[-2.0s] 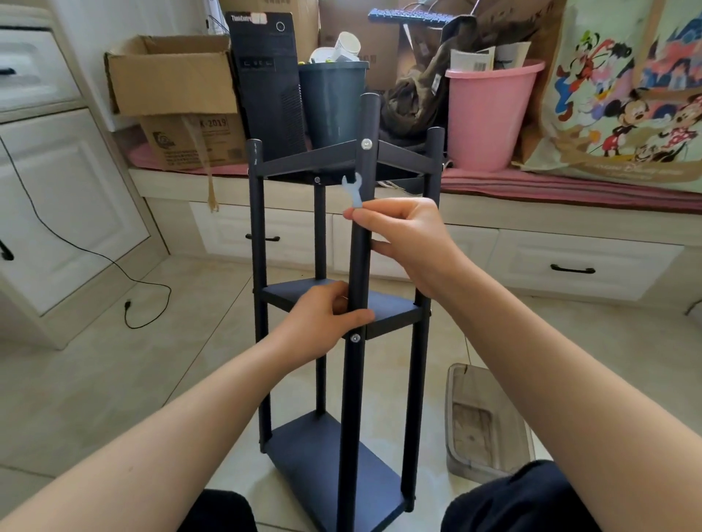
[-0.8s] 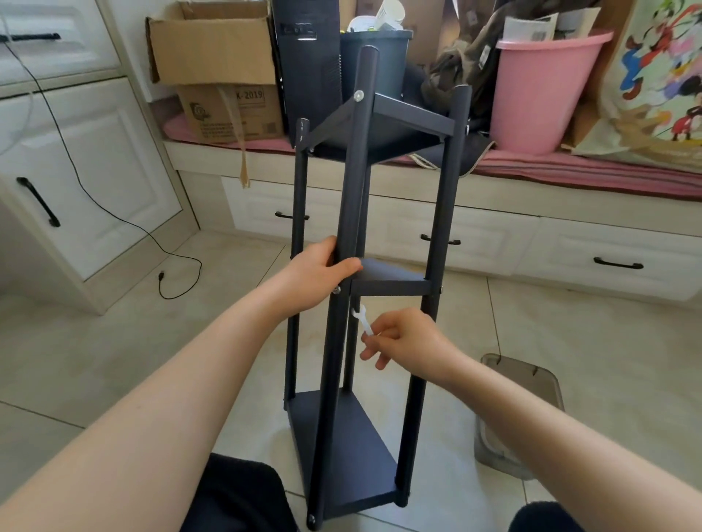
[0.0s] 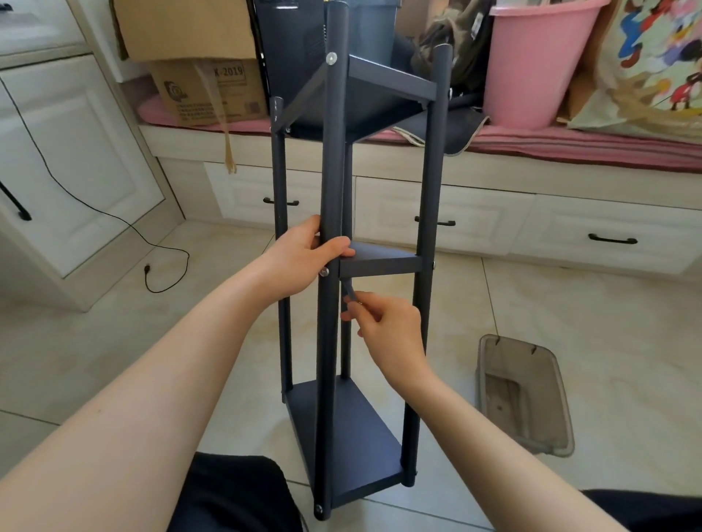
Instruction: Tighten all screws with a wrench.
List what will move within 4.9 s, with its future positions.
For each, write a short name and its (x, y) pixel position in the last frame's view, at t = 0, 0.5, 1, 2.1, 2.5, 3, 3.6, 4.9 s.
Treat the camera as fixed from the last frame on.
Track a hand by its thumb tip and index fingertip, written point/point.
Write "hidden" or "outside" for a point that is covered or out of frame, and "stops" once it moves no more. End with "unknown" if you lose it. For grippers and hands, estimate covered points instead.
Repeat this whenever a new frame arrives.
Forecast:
small silver wrench: (349, 291) (342, 283) (339, 279) (350, 284) (339, 279) (340, 279) (362, 287) hidden
left hand: (350, 236)/(344, 233) (338, 232)/(334, 228) (336, 230)/(333, 226) (345, 234)/(340, 231) (340, 231)/(336, 226) (342, 231)/(336, 224) (356, 239)/(351, 233) (336, 227)/(335, 218)
right hand: (354, 300)/(343, 297) (349, 294)/(338, 290) (328, 287)/(318, 288) (347, 294)/(338, 288) (332, 288)/(323, 285) (335, 289)/(326, 287) (360, 283)/(352, 292) (325, 274)/(319, 267)

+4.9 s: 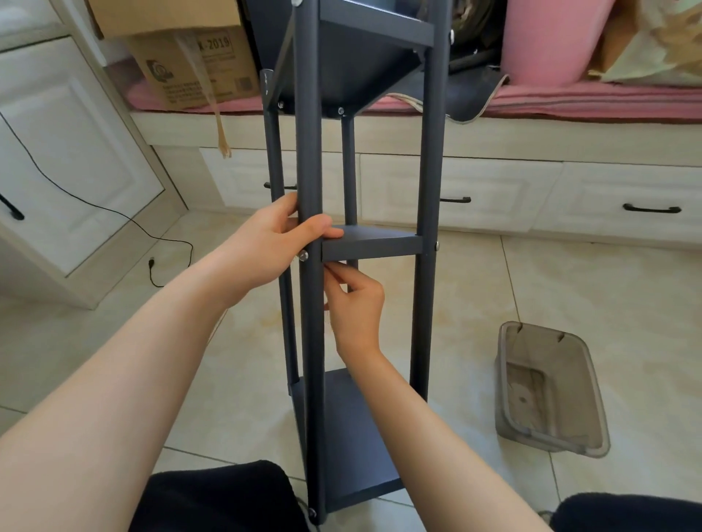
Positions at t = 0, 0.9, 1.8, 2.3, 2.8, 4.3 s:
black three-tier shelf: (346, 241) (381, 250) (389, 251) (402, 270) (397, 257) (409, 277)
small silver wrench: hidden (559, 336) (532, 414) stops
left hand: (329, 213)/(327, 202) (384, 226)/(366, 217) (386, 226)/(372, 221) (414, 227)/(393, 186) (411, 230)/(396, 190) (342, 146)/(341, 180)
right hand: (323, 267)/(315, 260) (548, 345)/(536, 353) (515, 302)/(508, 315) (490, 252)/(493, 207) (486, 238)/(485, 198) (612, 129)/(518, 182)

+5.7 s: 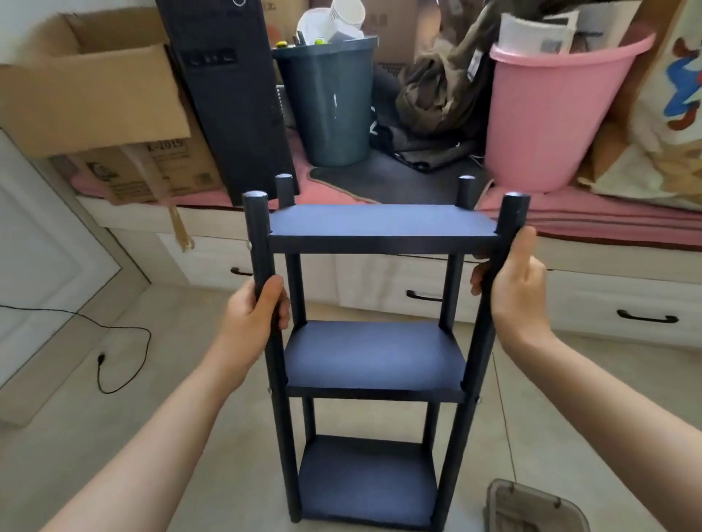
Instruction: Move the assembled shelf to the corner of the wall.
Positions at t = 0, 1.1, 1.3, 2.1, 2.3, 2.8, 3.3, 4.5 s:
black three-tier shelf: (373, 356) hidden hidden hidden hidden hidden hidden outside

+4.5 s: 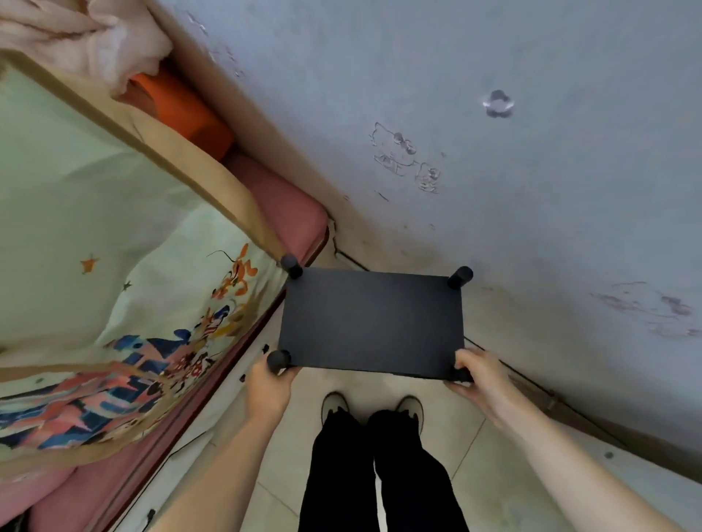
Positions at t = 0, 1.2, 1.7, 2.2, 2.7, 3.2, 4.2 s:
black three-tier shelf: (373, 329) (357, 352) (375, 321) (378, 297) (378, 294) (390, 287) (381, 284)
left hand: (296, 370)/(292, 372) (291, 325)/(295, 323) (317, 286)/(307, 282) (325, 251)/(318, 248) (333, 225)/(325, 221) (355, 208)/(348, 214) (355, 202)/(342, 195)
right hand: (453, 368)/(463, 365) (424, 336)/(423, 339) (443, 319)/(441, 319) (447, 311)/(442, 311) (465, 270)/(461, 304) (471, 284)/(469, 305) (455, 284)/(451, 293)

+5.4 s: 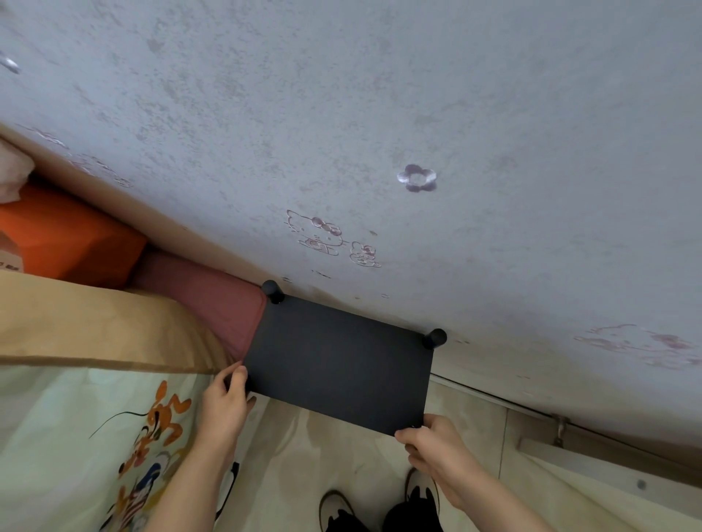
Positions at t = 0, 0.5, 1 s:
black three-tier shelf: (340, 364) (337, 367) (343, 408)
left hand: (240, 367)/(244, 360) (241, 379)/(234, 368) (263, 491)/(276, 468)
right hand: (397, 439)/(399, 429) (402, 436)/(404, 441) (448, 514)/(446, 487)

